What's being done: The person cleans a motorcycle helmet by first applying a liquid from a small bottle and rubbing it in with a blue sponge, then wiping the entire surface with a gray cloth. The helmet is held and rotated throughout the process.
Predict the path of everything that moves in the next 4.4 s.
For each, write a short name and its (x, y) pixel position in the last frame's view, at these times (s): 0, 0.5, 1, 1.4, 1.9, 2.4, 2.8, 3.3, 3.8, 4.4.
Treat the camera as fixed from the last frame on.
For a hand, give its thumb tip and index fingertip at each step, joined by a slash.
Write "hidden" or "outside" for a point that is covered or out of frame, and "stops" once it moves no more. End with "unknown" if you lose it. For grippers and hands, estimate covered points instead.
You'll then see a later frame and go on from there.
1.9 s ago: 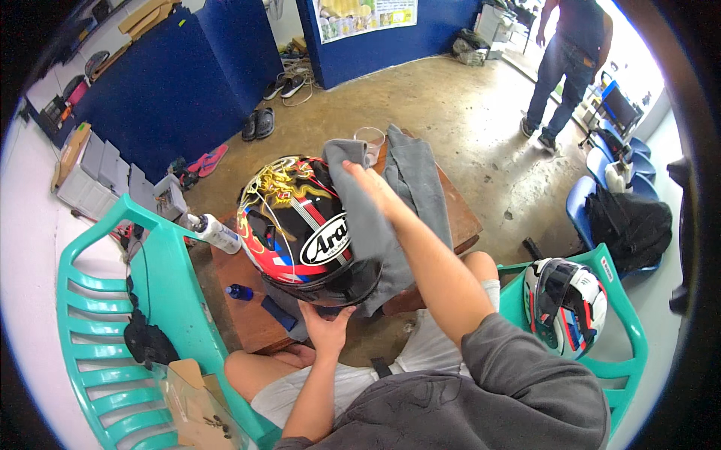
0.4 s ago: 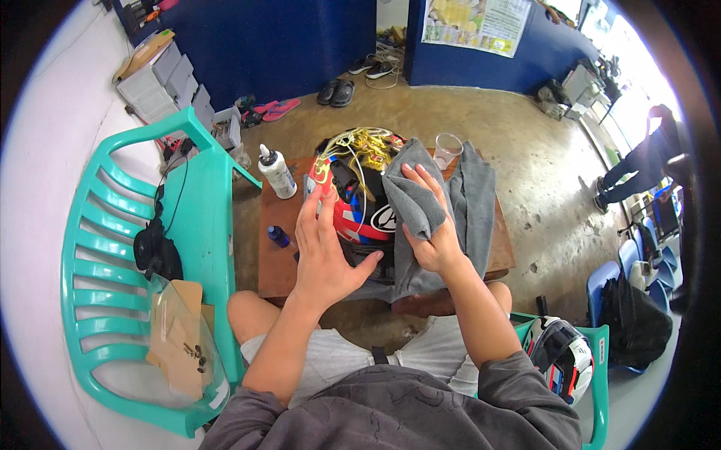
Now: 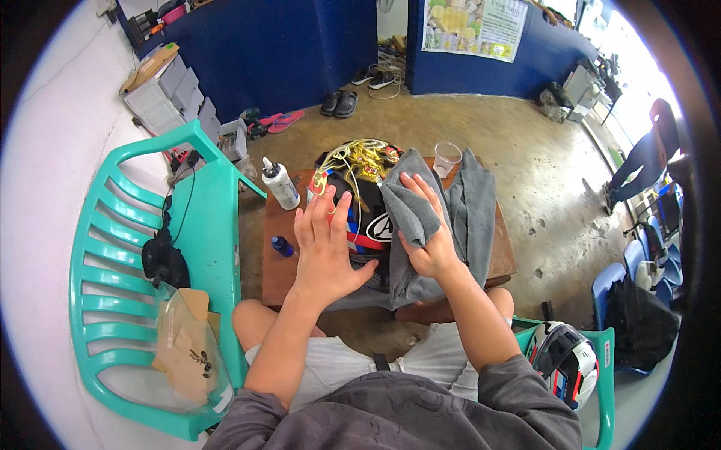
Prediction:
black and red Arai helmet: (360, 205) (360, 202) (363, 217) (370, 215) (374, 208) (377, 206) (355, 202) (371, 212) (359, 205) (347, 214)
gray wiping cloth: (412, 211) (404, 213) (381, 192) (393, 204) (401, 207) (418, 175) (398, 200) (381, 165) (405, 213) (375, 201)
left hand: (369, 261)/(345, 193) (368, 262)/(338, 183) (364, 265)/(332, 185) (361, 261)/(337, 184) (357, 266)/(332, 183) (361, 268)/(333, 184) (363, 269)/(332, 189) (381, 263)/(349, 181) (388, 267)/(316, 241) (415, 273)/(326, 251)
right hand: (403, 235)/(393, 193) (384, 261)/(371, 206) (349, 174)/(361, 153) (350, 201)/(362, 163) (395, 189)/(406, 186) (398, 172)/(391, 158) (369, 229)/(373, 179) (369, 165)/(380, 156) (408, 254)/(370, 224) (376, 244)/(352, 214)

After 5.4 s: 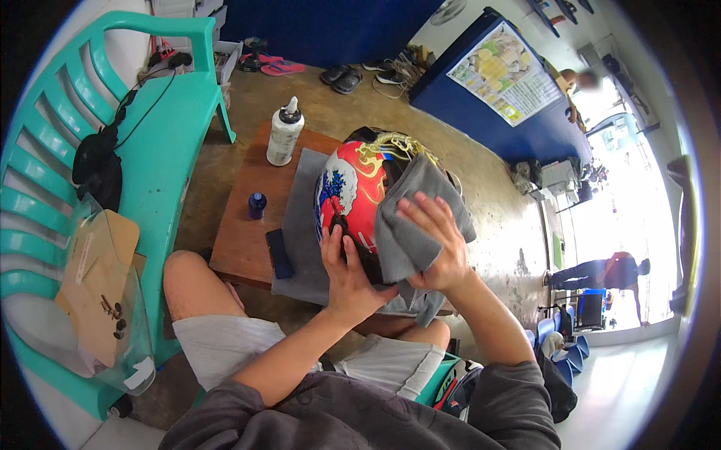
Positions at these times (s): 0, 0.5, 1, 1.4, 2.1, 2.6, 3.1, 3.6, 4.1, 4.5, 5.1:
gray wiping cloth: (417, 223) (410, 255) (408, 261) (400, 261) (394, 257) (425, 265) (428, 261) (417, 247) (417, 226) (423, 179) (417, 226)
left hand: (397, 282)/(346, 234) (400, 278)/(353, 233) (402, 289)/(349, 231) (400, 278)/(354, 231) (398, 277)/(356, 232) (388, 274)/(341, 231) (393, 281)/(334, 227) (378, 270)/(330, 232) (392, 271)/(329, 223) (404, 274)/(337, 223) (394, 268)/(333, 218)
right hand: (404, 268)/(398, 215) (423, 264)/(424, 197) (413, 236)/(406, 207) (420, 224)/(409, 195) (413, 223)/(405, 193) (425, 258)/(423, 230) (448, 223)/(453, 200) (359, 275)/(356, 245) (400, 215)/(419, 168) (388, 127)/(382, 123) (379, 264)/(356, 231)

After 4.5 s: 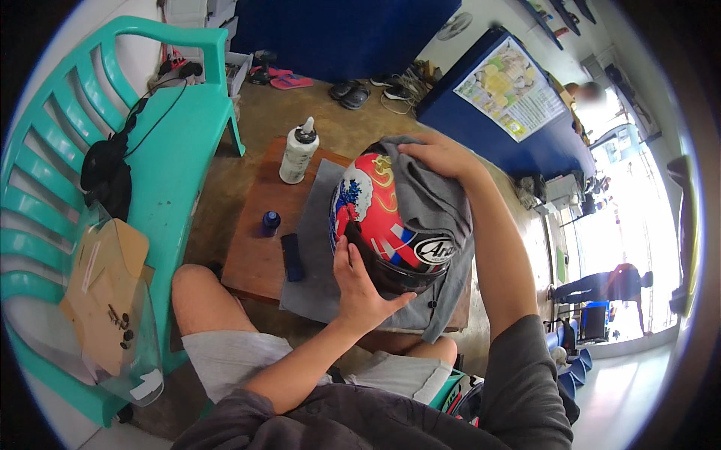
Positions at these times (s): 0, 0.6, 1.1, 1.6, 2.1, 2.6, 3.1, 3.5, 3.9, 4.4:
black and red Arai helmet: (394, 216) (389, 209) (386, 217) (384, 227) (388, 234) (394, 214) (392, 203) (392, 213) stops
gray wiping cloth: (434, 200) (428, 247) (455, 204) (407, 184) (403, 199) (433, 259) (420, 240) (430, 268) (438, 274) (435, 263)
left hand: (414, 293)/(350, 244) (403, 287)/(346, 238) (415, 294)/(350, 242) (418, 296)/(358, 243) (417, 294)/(356, 247) (405, 290)/(350, 245) (385, 281)/(348, 241) (386, 286)/(328, 236) (388, 293)/(323, 232) (385, 290)/(317, 228)
right hand: (401, 149)/(395, 144) (390, 284)/(369, 252) (429, 141)/(434, 149) (356, 154)/(374, 154) (346, 224)/(340, 198) (423, 292)/(404, 267) (364, 265)/(363, 238) (408, 291)/(405, 271) (442, 264)/(448, 245) (406, 294)/(423, 264)

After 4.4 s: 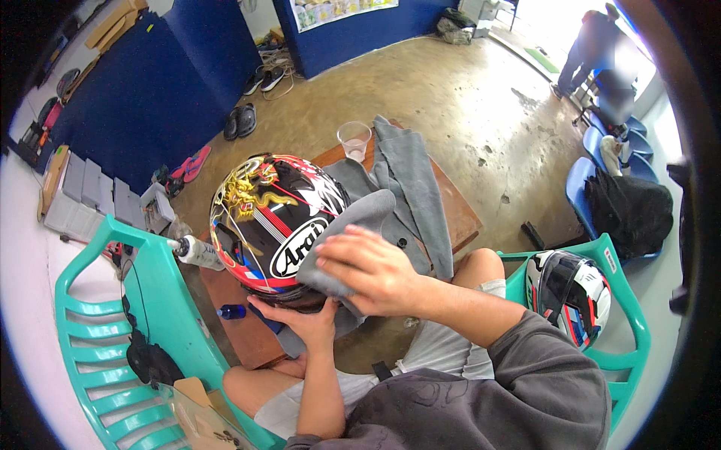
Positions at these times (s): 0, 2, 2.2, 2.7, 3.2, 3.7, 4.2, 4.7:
black and red Arai helmet: (282, 228) (278, 231) (283, 225) (259, 216) (278, 241) (282, 241) (276, 232) (270, 223)
gray wiping cloth: (344, 242) (337, 196) (318, 161) (294, 215) (280, 207) (284, 208) (320, 177) (321, 238)
left hand: (340, 290)/(248, 297) (318, 271)/(233, 285) (317, 264)/(235, 280) (312, 265)/(238, 266) (309, 260)/(233, 272) (314, 259)/(233, 272) unknown
right hand: (347, 289)/(322, 263) (329, 209)/(324, 186) (301, 148)/(304, 163) (292, 278)/(254, 239) (251, 227)/(248, 180) (235, 209)/(229, 180) (290, 137)/(299, 153) (339, 266)/(288, 235)

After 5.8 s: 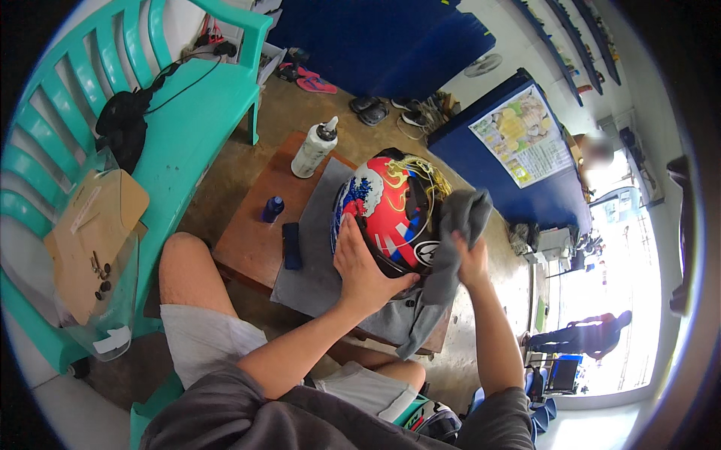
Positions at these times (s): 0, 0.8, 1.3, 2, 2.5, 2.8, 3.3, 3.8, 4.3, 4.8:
black and red Arai helmet: (390, 214) (377, 226) (378, 214) (395, 208) (406, 222) (400, 218) (405, 223) (399, 208) (393, 211) (393, 223)
gray wiping cloth: (453, 242) (398, 207) (411, 222) (401, 237) (440, 264) (445, 228) (390, 203) (406, 239) (437, 255) (420, 198)
left hand: (411, 275)/(347, 214) (422, 281)/(356, 221) (423, 287)/(379, 235) (387, 268)/(345, 233) (407, 268)/(339, 207) (396, 265)/(345, 203) (386, 262)/(333, 198) (349, 219)/(360, 198) (390, 261)/(341, 201) (392, 258)/(338, 197)
right hand: (448, 234)/(453, 217) (370, 185)/(371, 167) (415, 238)/(381, 218) (384, 269)/(379, 230) (438, 253)/(432, 245) (451, 217)/(439, 217) (365, 182)/(377, 171) (383, 240)/(401, 208) (430, 254)/(450, 233) (434, 159)/(433, 168)

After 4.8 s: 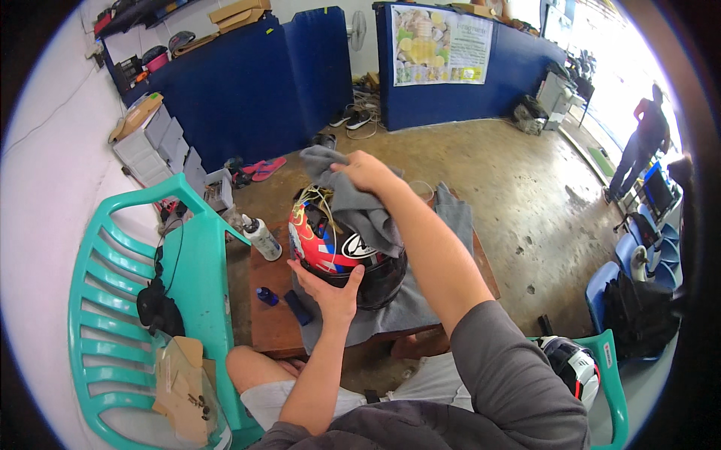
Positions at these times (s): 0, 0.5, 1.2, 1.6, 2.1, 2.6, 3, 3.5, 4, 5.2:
black and red Arai helmet: (341, 243) (336, 235) (345, 236) (339, 240) (347, 235) (344, 236) (334, 226) (346, 236) (352, 228) (346, 235)
gray wiping cloth: (355, 202) (374, 237) (389, 204) (365, 208) (322, 225) (370, 206) (363, 249) (369, 206) (310, 216) (400, 262)
left hand: (362, 267)/(289, 260) (348, 267)/(290, 260) (357, 270)/(288, 261) (361, 270)/(291, 262) (361, 274)/(291, 266) (350, 267)/(288, 258) (348, 273)/(286, 259) (354, 268)/(289, 256) (352, 271)/(283, 265) (351, 287)/(289, 274)
right hand: (330, 170)/(345, 172) (378, 231)/(385, 207) (380, 183)/(376, 188) (343, 170)/(353, 175) (301, 269)/(303, 252) (363, 173)/(367, 177) (356, 248)/(365, 210) (365, 173)/(369, 178) (290, 232)/(291, 224) (412, 265)/(399, 245)

